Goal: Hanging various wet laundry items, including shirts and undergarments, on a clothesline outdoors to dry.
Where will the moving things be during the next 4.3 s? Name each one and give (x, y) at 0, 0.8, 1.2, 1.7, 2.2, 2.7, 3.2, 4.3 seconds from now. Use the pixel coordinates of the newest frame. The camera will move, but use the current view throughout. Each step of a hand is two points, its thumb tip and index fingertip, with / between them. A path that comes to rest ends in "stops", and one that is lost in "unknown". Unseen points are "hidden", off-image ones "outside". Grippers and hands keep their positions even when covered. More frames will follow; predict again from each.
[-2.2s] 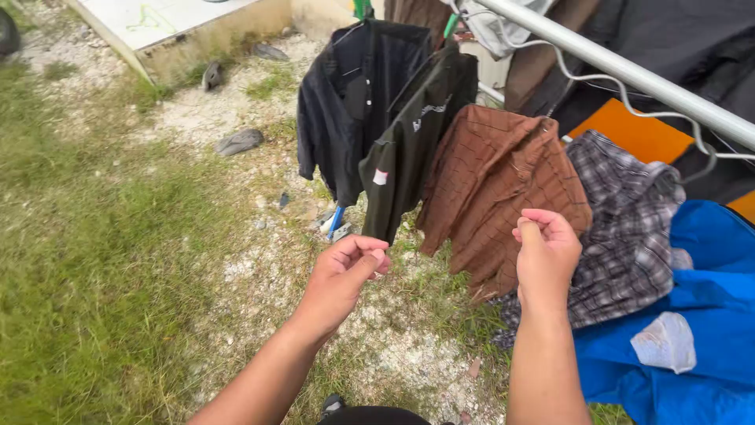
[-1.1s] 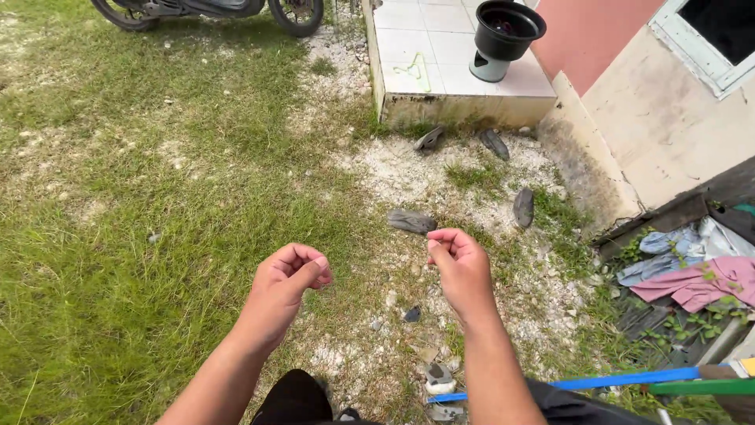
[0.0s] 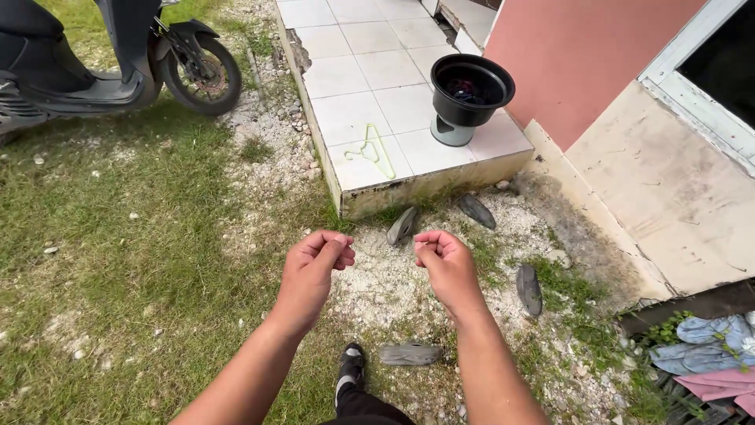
black trousers: hidden hidden hidden (489, 77) (489, 77) (489, 77) (489, 77) (495, 42)
small dark navy garment: hidden (467, 97) (467, 97) (467, 97) (466, 118) (494, 106) (484, 103) (484, 103)
left hand: (340, 239)/(351, 244) (400, 76)/(407, 84) (443, 46)/(447, 49) (469, 92)/(465, 95) (460, 119)/(453, 120) (493, 112)/(492, 113) (457, 114)/(445, 104) (497, 20)/(491, 18)
right hand: (417, 246)/(414, 240) (451, 119)/(448, 119) (468, 70)/(466, 70) (494, 82)/(491, 83) (513, 121)/(510, 123) (510, 113)/(506, 115) (501, 104)/(497, 108) (522, 84)/(519, 86)

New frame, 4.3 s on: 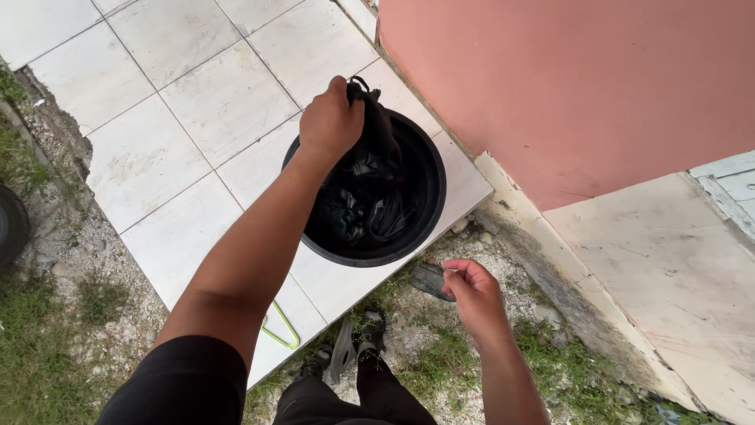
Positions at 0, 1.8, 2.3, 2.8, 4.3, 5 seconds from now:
black trousers: (372, 142) (709, 328) outside outside outside outside

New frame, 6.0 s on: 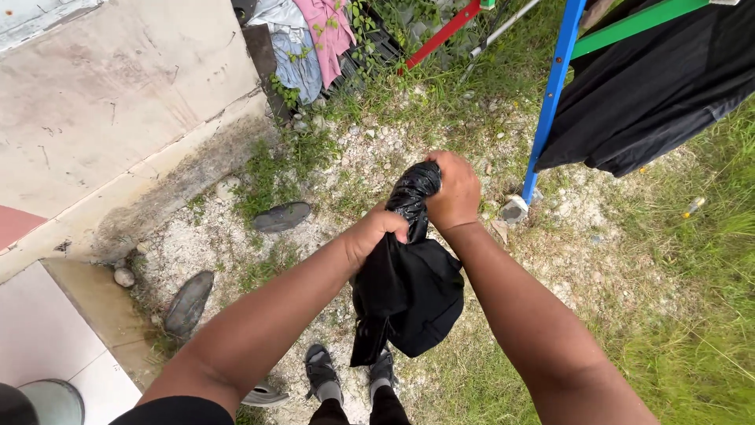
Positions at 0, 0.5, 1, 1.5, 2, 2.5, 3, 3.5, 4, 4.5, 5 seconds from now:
black trousers: (407, 266) (433, 233) (474, 214) (420, 220) (410, 174) (424, 99) (432, 150) (439, 95) (416, 116) (412, 159) (410, 99)
left hand: (404, 235)/(410, 228) (422, 226)/(424, 198) (468, 185)/(477, 185) (443, 188)/(433, 174) (423, 157)/(421, 149) (426, 125)/(435, 113) (478, 118)/(475, 90) (462, 126)/(449, 103) (425, 186)/(428, 110) (426, 137)/(427, 106) (440, 129)/(431, 96)
right hand: (427, 178)/(431, 159) (496, 227)/(473, 204) (547, 312)/(432, 274) (474, 168)/(478, 146) (446, 137)/(459, 117) (454, 128)/(444, 131) (428, 148)/(420, 126) (407, 151)/(419, 141) (413, 112)/(412, 98) (457, 156)/(420, 149) (381, 167)/(388, 151)

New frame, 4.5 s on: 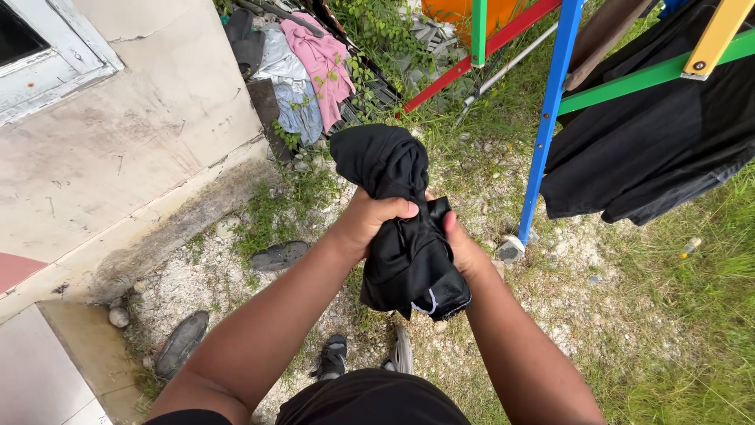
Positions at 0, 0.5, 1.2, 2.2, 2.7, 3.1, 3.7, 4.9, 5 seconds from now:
black trousers: (401, 224) (399, 168) (384, 201) (398, 185) (387, 179) (398, 200) (415, 199) (440, 205) (419, 208)
left hand: (412, 210)/(415, 177) (427, 199)/(419, 167) (397, 188)/(398, 183) (419, 218)/(417, 202) (420, 198)/(407, 182) (384, 155)/(383, 176) (356, 134)/(364, 153) (458, 102)/(476, 115) (417, 120)/(418, 108)
right hand: (444, 222)/(411, 209) (372, 230)/(379, 214) (420, 227)/(435, 184) (378, 231)/(385, 219) (378, 226)/(398, 211) (426, 211)/(444, 201) (493, 180)/(494, 164) (433, 227)/(415, 221) (452, 215)/(422, 205)

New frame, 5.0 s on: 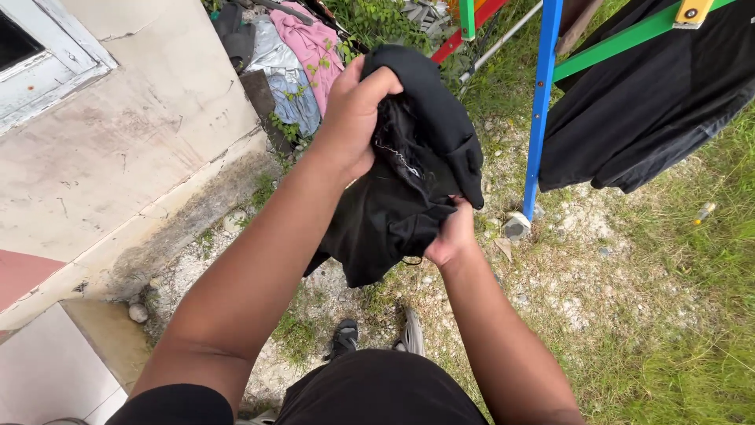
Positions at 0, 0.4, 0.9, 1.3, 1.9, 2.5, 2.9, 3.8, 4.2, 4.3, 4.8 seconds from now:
black trousers: (407, 177) (418, 215) (404, 196) (416, 212) (422, 208) (402, 215) (386, 251) (393, 188) (475, 195) (506, 195) (560, 270)
left hand: (393, 84)/(395, 73) (384, 225)/(385, 211) (359, 162)/(398, 152) (399, 182)/(416, 174) (383, 194)/(382, 161) (369, 140)/(377, 143) (425, 184)/(417, 195) (338, 141)/(312, 128) (375, 283)/(341, 268) (384, 286)/(342, 274) (393, 200)/(420, 200)
right hand: (442, 185)/(413, 178) (462, 124)/(413, 127) (458, 214)/(471, 209) (445, 201)/(442, 183) (463, 162)/(471, 152) (446, 202)/(443, 199) (388, 236)/(381, 227) (471, 130)/(480, 135) (613, 64)/(605, 60) (641, 69)/(631, 62) outside

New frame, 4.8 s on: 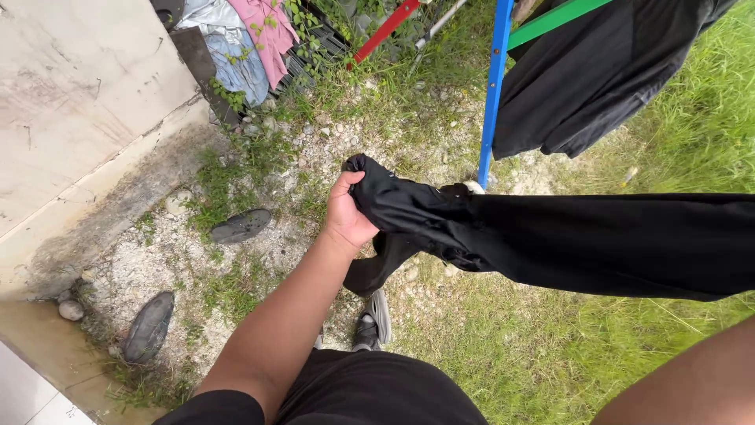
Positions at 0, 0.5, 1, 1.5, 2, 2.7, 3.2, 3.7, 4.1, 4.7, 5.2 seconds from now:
black trousers: (519, 236) (406, 218) (414, 214) (424, 191) (415, 207) (400, 167) (419, 188) (358, 188) (363, 146) (276, 138) (398, 129)
left hand: (357, 175)/(384, 174) (502, 244)/(529, 215) (403, 201)/(391, 158) (448, 239)/(464, 210) (409, 191)/(391, 152) (414, 208)/(422, 178) (404, 195)/(408, 173) (254, 91)/(263, 99) (343, 62)/(332, 54) outside outside
right hand: (691, 229)/(699, 220) (424, 235)/(422, 218) (415, 189)/(408, 179) (421, 173)/(410, 169) (409, 165)/(388, 169) (390, 177)/(372, 173) (380, 195)/(367, 184) (453, 205)/(438, 188) (464, 171)/(478, 141) (377, 167)/(369, 170) (556, 101)/(548, 92)

